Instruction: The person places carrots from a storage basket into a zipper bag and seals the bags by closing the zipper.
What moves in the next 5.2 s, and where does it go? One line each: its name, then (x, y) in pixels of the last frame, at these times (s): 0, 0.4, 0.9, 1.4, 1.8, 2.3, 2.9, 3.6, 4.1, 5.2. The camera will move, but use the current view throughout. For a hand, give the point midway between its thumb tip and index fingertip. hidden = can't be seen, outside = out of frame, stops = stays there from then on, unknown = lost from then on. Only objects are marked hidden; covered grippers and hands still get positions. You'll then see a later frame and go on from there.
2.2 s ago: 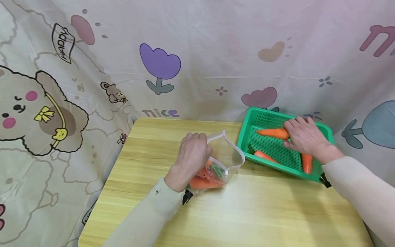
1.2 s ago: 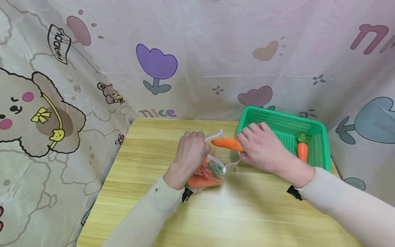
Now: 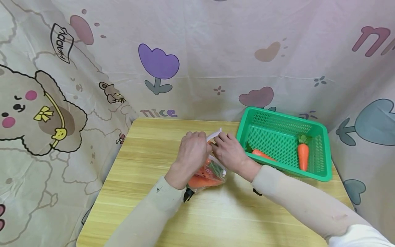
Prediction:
orange carrot: (263, 156) (263, 156) (263, 156) (263, 156) (263, 156) (263, 153) (276, 147) (276, 144) (280, 140) (262, 138)
right hand: (210, 148) (216, 147) (247, 139) (265, 143) (267, 152) (266, 155) (284, 149) (284, 151) (289, 146) (276, 142)

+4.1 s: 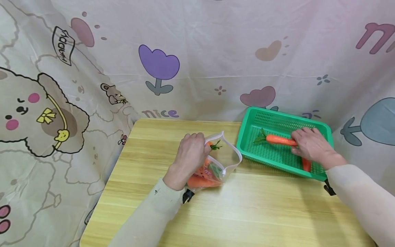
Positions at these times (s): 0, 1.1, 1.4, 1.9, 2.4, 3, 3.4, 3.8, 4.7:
orange carrot: (281, 141) (262, 139) (245, 146) (222, 145) (213, 150) (213, 148) (213, 147) (215, 149) (215, 150)
right hand: (292, 147) (277, 142) (261, 149) (229, 147) (213, 155) (220, 148) (240, 143) (252, 141) (286, 142)

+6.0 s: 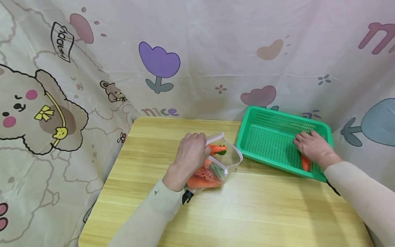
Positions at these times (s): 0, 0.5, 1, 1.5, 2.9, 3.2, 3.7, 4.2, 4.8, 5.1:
clear zipper bag: (212, 166) (212, 165) (212, 166) (212, 166) (211, 169) (211, 170) (206, 172) (205, 167) (213, 165) (214, 164)
orange carrot: (305, 160) (305, 158) (286, 143) (280, 139) (222, 148) (216, 149) (209, 149) (207, 148) hidden hidden
left hand: (201, 149) (201, 149) (202, 149) (201, 149) (202, 149) (205, 149) (199, 146) (190, 145) (191, 154) (189, 153)
right hand: (300, 146) (304, 150) (298, 148) (288, 145) (232, 147) (219, 152) (211, 154) (233, 159) (232, 143) (224, 146)

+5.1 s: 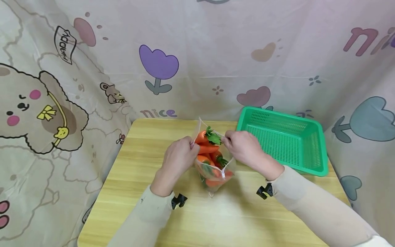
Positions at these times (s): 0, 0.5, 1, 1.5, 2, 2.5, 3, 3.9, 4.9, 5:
clear zipper bag: (213, 161) (213, 163) (209, 160) (212, 158) (210, 156) (214, 159) (213, 162) (214, 160) (220, 160) (220, 154)
left hand: (188, 150) (189, 149) (186, 148) (183, 128) (183, 132) (179, 145) (180, 145) (185, 142) (188, 137) (187, 135)
right hand: (222, 143) (215, 146) (218, 137) (216, 133) (229, 163) (247, 151) (250, 151) (253, 150) (254, 143) (255, 140)

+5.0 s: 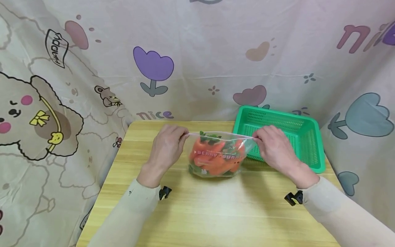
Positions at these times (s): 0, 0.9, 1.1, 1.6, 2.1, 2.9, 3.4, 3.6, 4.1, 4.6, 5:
clear zipper bag: (217, 155) (215, 159) (217, 160) (214, 163) (209, 164) (209, 163) (209, 163) (209, 163) (212, 161) (216, 158) (217, 160)
left hand: (183, 137) (179, 152) (179, 151) (181, 153) (180, 154) (180, 152) (176, 153) (176, 153) (175, 153) (177, 147) (177, 151)
right hand: (251, 139) (245, 153) (244, 149) (222, 151) (199, 152) (216, 153) (226, 151) (235, 148) (239, 148) (241, 147) (244, 153)

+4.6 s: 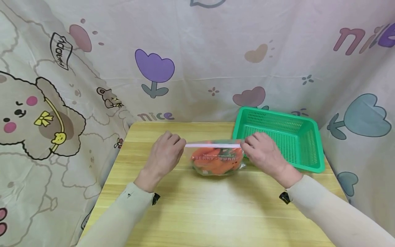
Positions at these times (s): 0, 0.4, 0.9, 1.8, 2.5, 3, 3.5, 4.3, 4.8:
clear zipper bag: (216, 158) (216, 160) (216, 160) (217, 160) (215, 160) (212, 160) (210, 161) (207, 159) (207, 158)
left hand: (177, 147) (178, 151) (172, 152) (177, 154) (174, 154) (172, 153) (169, 149) (230, 165) (241, 158)
right hand: (240, 147) (243, 152) (247, 154) (252, 154) (249, 157) (246, 156) (243, 158) (241, 160) (241, 162)

